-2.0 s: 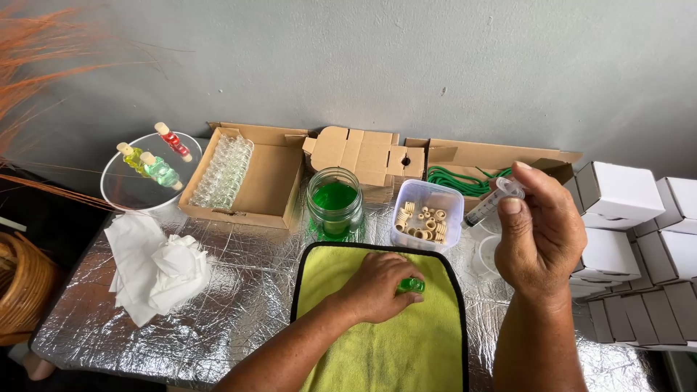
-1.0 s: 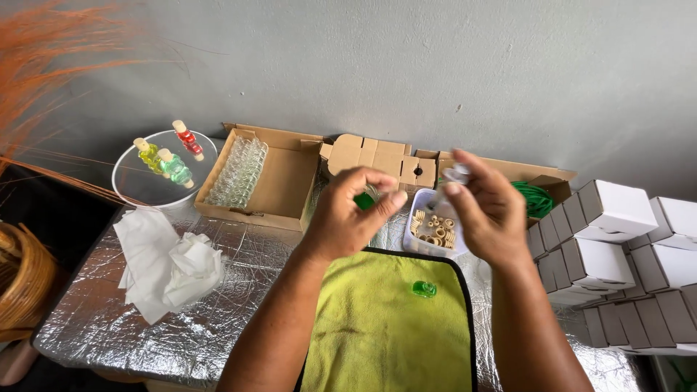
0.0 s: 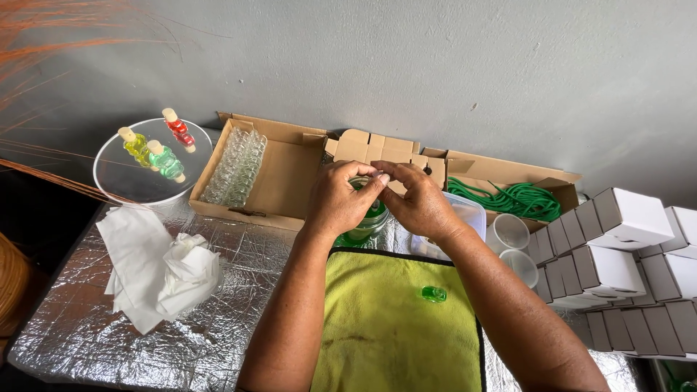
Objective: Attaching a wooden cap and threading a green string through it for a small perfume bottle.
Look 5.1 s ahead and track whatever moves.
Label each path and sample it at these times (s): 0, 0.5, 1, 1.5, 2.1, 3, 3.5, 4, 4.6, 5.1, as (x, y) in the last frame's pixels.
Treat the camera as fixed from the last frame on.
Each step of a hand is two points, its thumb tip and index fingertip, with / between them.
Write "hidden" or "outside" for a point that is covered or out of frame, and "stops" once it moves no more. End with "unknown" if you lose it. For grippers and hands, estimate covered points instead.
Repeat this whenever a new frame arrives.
right hand: (376, 186)/(375, 167) (377, 185)/(378, 173) (377, 185)/(380, 178) stops

